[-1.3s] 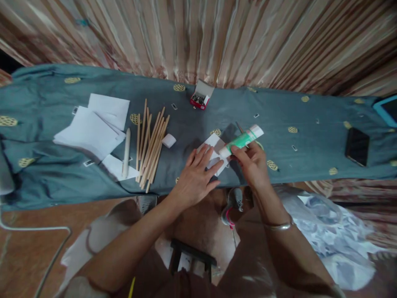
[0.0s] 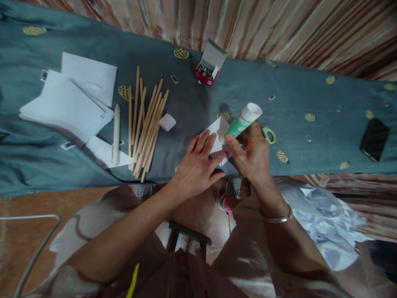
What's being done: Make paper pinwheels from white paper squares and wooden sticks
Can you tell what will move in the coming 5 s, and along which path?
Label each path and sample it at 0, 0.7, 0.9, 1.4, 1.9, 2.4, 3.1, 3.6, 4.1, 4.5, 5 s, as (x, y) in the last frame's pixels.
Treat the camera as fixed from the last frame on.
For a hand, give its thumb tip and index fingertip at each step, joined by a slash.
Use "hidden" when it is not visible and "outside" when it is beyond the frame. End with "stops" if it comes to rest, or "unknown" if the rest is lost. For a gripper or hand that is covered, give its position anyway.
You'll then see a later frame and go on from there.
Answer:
green and white glue stick: (243, 123) (239, 122) (237, 123) (236, 126) (241, 128) (244, 126) (238, 122) (237, 128) (239, 130) (239, 125) (238, 125)
right hand: (225, 135)/(236, 133) (223, 136)/(232, 131) (222, 138)/(229, 128) (222, 142)/(228, 132) (225, 144)/(232, 136) (228, 140)/(234, 133) (222, 137)/(229, 128) (222, 143)/(228, 132) (225, 145)/(231, 135) (227, 139)/(232, 128) (223, 140)/(229, 132)

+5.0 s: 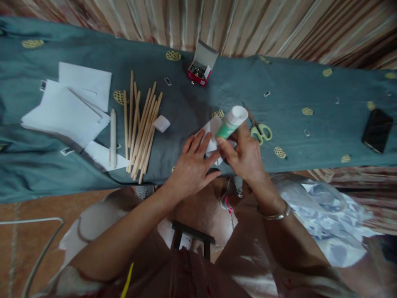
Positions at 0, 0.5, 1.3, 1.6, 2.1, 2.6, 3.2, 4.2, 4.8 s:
green and white glue stick: (231, 123) (269, 119) (252, 127) (246, 131) (240, 134) (231, 136) (215, 133) (187, 118) (187, 118)
white glue stick cap: (161, 124) (161, 124) (200, 136) (202, 137) (202, 139) (203, 142) (192, 142) (169, 127) (169, 127)
white paper pinwheel square: (215, 141) (219, 144) (219, 144) (219, 144) (219, 144) (219, 144) (219, 144) (217, 139) (217, 155)
left hand: (218, 172)/(220, 153) (206, 155)/(209, 130) (202, 145)/(199, 129) (205, 146)/(202, 131) (205, 147)/(203, 132) (205, 148)/(205, 136) (203, 144)/(201, 133) (208, 155)/(209, 152) (212, 172)/(214, 172)
right hand: (217, 139)/(223, 131) (263, 120)/(259, 123) (251, 129)/(246, 129) (245, 134)/(239, 131) (238, 137)/(235, 136) (230, 139)/(226, 139) (215, 138)/(213, 136) (235, 153)/(224, 141) (224, 173)/(222, 166)

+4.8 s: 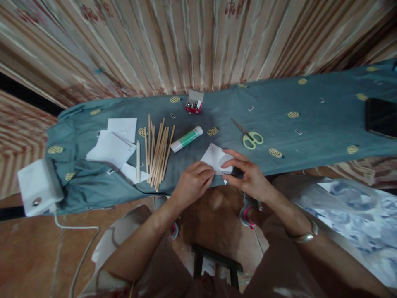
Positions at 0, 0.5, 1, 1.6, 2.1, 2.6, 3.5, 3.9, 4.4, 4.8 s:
left hand: (214, 176)/(217, 176) (214, 177)/(217, 177) (214, 178)/(220, 175) (214, 176)/(221, 174) (214, 176)/(220, 174) (214, 175)/(220, 173) (215, 176)/(217, 176) (205, 167)/(208, 166) (217, 180)/(217, 174) (214, 178)/(216, 177)
right hand: (225, 176)/(223, 171) (222, 173)/(221, 174) (222, 170)/(221, 171) (223, 169)/(222, 171) (222, 170)/(222, 171) (221, 170)/(217, 166) (233, 167)/(225, 155) (236, 168)/(227, 161) (231, 177)/(222, 169) (229, 182)/(223, 172)

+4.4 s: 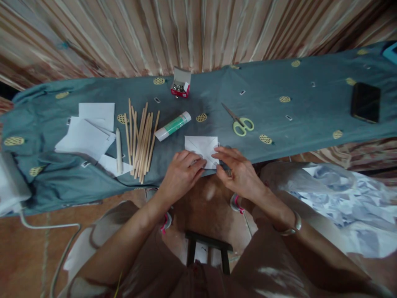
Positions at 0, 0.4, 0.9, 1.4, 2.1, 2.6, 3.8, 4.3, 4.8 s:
left hand: (205, 170)/(205, 164) (202, 168)/(204, 166) (186, 155)/(192, 151) (206, 169)/(208, 164) (200, 168)/(203, 168) (198, 168)/(201, 164) (199, 169)/(203, 166) stops
right hand: (219, 165)/(210, 158) (217, 170)/(211, 161) (218, 169)/(209, 160) (216, 172)/(208, 160) (207, 165)/(205, 166) (202, 160)/(203, 162) (204, 158)/(201, 161) stops

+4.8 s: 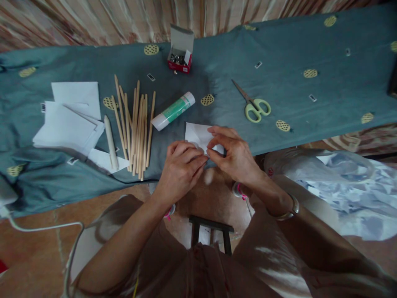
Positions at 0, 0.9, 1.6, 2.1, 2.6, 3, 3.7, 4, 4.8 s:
left hand: (206, 162)/(211, 160) (205, 160)/(210, 158) (192, 152)/(199, 151) (209, 164)/(209, 157) (205, 161)/(206, 160) (201, 165)/(204, 163) (203, 166)/(208, 162) stops
right hand: (210, 150)/(207, 151) (212, 156)/(201, 153) (225, 147)/(211, 137) (223, 153)/(211, 145) (222, 159)/(215, 145) (222, 161)/(218, 161) (213, 151)/(209, 153) (213, 150)/(209, 153) (212, 150)/(210, 150)

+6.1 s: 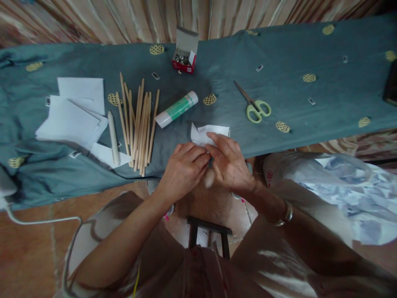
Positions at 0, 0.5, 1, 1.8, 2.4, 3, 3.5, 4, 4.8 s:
left hand: (208, 162)/(210, 159) (193, 150)/(200, 147) (213, 157)/(215, 153) (205, 160)/(208, 158) (212, 162)/(217, 156) (212, 161)/(214, 157) stops
right hand: (213, 159)/(202, 149) (229, 145)/(220, 134) (231, 152)/(221, 140) (225, 154)/(220, 153) (218, 146)/(214, 147) (216, 145)/(211, 145) (213, 146)/(211, 144) (216, 146)/(211, 145) (216, 153)/(202, 143)

